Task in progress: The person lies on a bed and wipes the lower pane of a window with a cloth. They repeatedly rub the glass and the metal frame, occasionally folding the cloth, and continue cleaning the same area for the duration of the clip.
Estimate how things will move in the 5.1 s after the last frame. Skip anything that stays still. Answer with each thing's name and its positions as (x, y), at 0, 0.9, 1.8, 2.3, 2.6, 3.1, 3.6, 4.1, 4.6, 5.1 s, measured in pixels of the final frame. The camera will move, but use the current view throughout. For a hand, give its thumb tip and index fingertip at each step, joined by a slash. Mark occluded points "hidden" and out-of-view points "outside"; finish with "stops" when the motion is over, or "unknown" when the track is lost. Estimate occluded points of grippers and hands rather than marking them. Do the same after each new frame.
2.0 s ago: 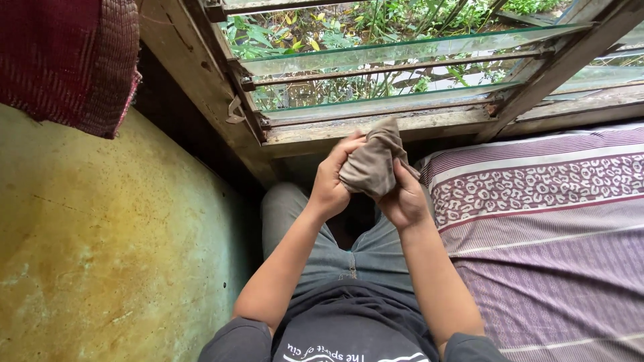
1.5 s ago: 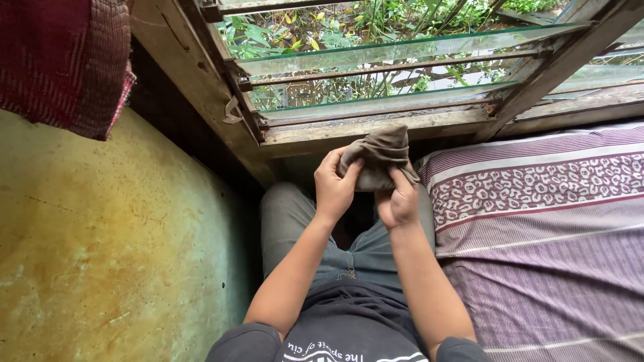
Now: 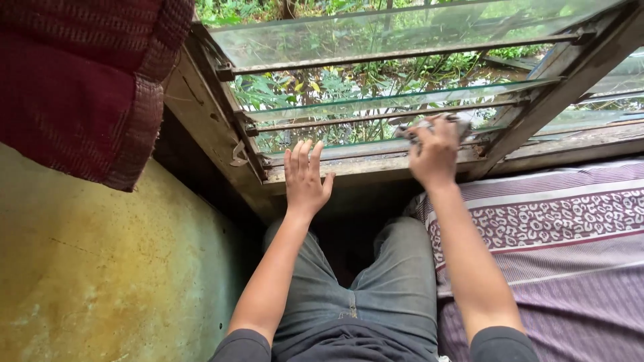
grey-brown cleaning cloth: (435, 129) (353, 139) (372, 139) (322, 146) (403, 136) (363, 143) (454, 134) (360, 144) (456, 136) (365, 147)
left hand: (332, 174)/(321, 143) (358, 164)/(354, 135) (362, 147)/(372, 136) (316, 153)/(321, 140) (393, 143)/(402, 133) (353, 147)/(361, 139) (442, 138)/(452, 129) (348, 152)/(358, 141) (447, 141)/(465, 129) (354, 155)/(365, 145)
right hand: (418, 144)/(411, 132) (410, 141)/(410, 128) (404, 151)/(419, 129) (407, 157)/(420, 128) (405, 159)/(423, 128) (459, 154)/(481, 121) stops

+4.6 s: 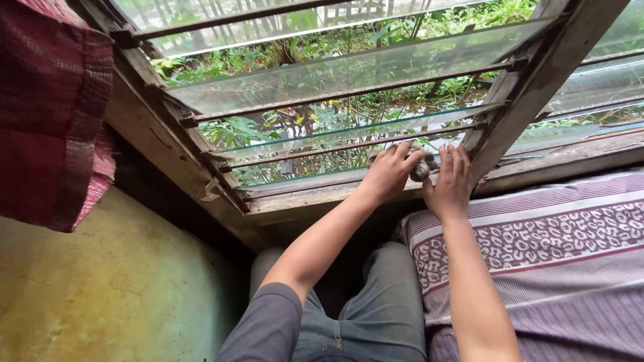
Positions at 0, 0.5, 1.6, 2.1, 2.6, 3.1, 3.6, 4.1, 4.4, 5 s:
grey-brown cleaning cloth: (415, 162) (327, 178) (296, 181) (376, 166) (296, 180) (325, 177) (335, 174) (332, 174) (386, 165) (290, 180)
left hand: (408, 167)/(422, 155) (318, 185)/(326, 175) (284, 185)/(295, 174) (366, 171)/(380, 159) (282, 184)/(295, 174) (317, 180)/(326, 166) (322, 179)/(329, 169) (318, 180)/(330, 168) (368, 170)/(382, 158) (280, 186)/(288, 172)

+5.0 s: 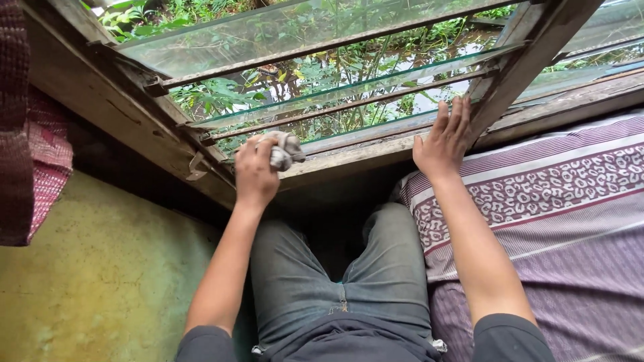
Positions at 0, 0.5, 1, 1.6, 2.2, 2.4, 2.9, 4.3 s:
grey-brown cleaning cloth: (282, 149) (369, 130) (273, 151) (370, 129) (343, 142) (340, 136) (390, 120) (415, 111)
left hand: (271, 156)/(278, 140) (351, 137)/(363, 122) (261, 158)/(267, 144) (365, 140)/(375, 121) (330, 165)/(338, 134) (293, 168)/(290, 137) (296, 171)/(288, 138) (299, 169)/(284, 137)
right hand: (418, 137)/(441, 102) (420, 142)/(442, 101) (419, 140)/(443, 101) (419, 143)/(441, 104) (343, 153)/(344, 118) (334, 150)/(337, 124) (395, 129)/(385, 113) (426, 118)/(425, 101)

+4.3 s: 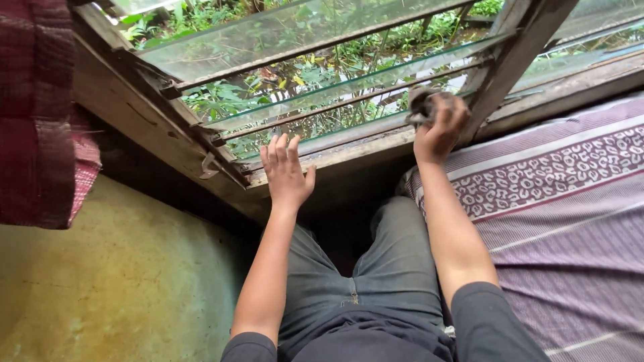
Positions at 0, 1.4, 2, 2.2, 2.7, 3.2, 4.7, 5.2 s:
grey-brown cleaning cloth: (425, 106) (418, 120) (435, 118) (394, 126) (295, 158) (285, 160) (387, 94) (467, 72)
left hand: (312, 169)/(298, 138) (318, 168)/(303, 137) (311, 169)/(299, 138) (297, 171)/(281, 145) (255, 180)/(246, 155) (263, 189)/(245, 159) (285, 138)/(261, 101) (291, 139)/(274, 103)
right hand: (436, 112)/(435, 95) (391, 118)/(424, 114) (432, 114)/(441, 121) (387, 124)/(397, 125) (287, 147)/(292, 147) (285, 150)/(294, 149) (385, 89)/(398, 90) (454, 66)/(486, 71)

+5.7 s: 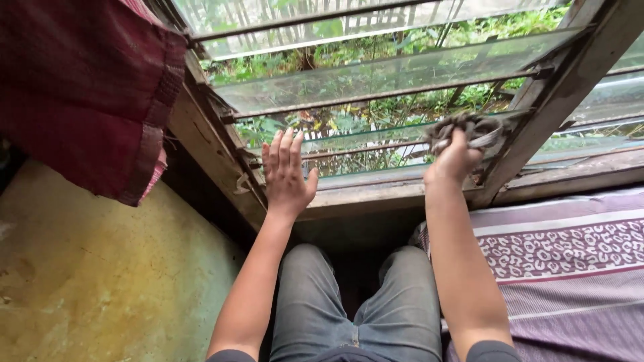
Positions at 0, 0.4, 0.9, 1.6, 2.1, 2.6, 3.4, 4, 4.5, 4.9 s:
grey-brown cleaning cloth: (464, 134) (469, 154) (413, 164) (395, 141) (378, 134) (382, 144) (423, 138) (473, 135) (505, 128) (484, 129)
right hand: (456, 128)/(466, 135) (451, 159)/(472, 156) (417, 185)/(406, 170) (407, 158)/(397, 147) (397, 144)/(382, 130) (399, 155)/(383, 149) (444, 143)/(429, 138) (494, 144)/(481, 136) (518, 138)/(504, 128) (503, 133)/(490, 124)

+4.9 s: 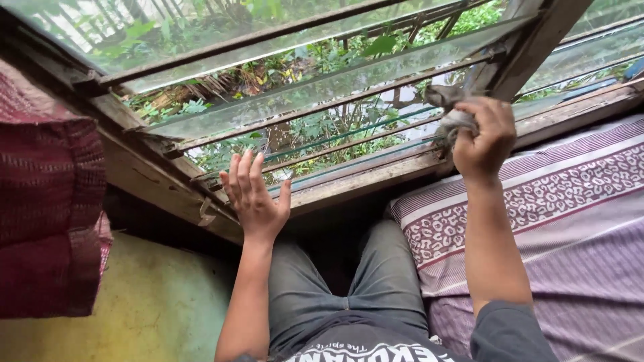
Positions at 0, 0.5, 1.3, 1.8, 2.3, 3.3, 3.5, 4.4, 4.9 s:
grey-brown cleaning cloth: (452, 115) (418, 122) (341, 137) (269, 166) (227, 181) (236, 180) (250, 178) (407, 168) (426, 150)
left hand: (289, 182)/(263, 156) (292, 182)/(265, 156) (292, 183)/(265, 155) (260, 200)/(229, 175) (227, 212)/(193, 196) (230, 210)/(194, 194) (232, 208)/(201, 193) (329, 174)/(318, 136) (334, 176)/(317, 136)
right hand: (470, 117)/(457, 110) (423, 131)/(409, 118) (348, 152)/(332, 147) (280, 177)/(264, 174) (233, 215)/(224, 206) (244, 189)/(234, 187) (258, 185)/(249, 183) (408, 168)/(409, 157) (413, 158)/(432, 128)

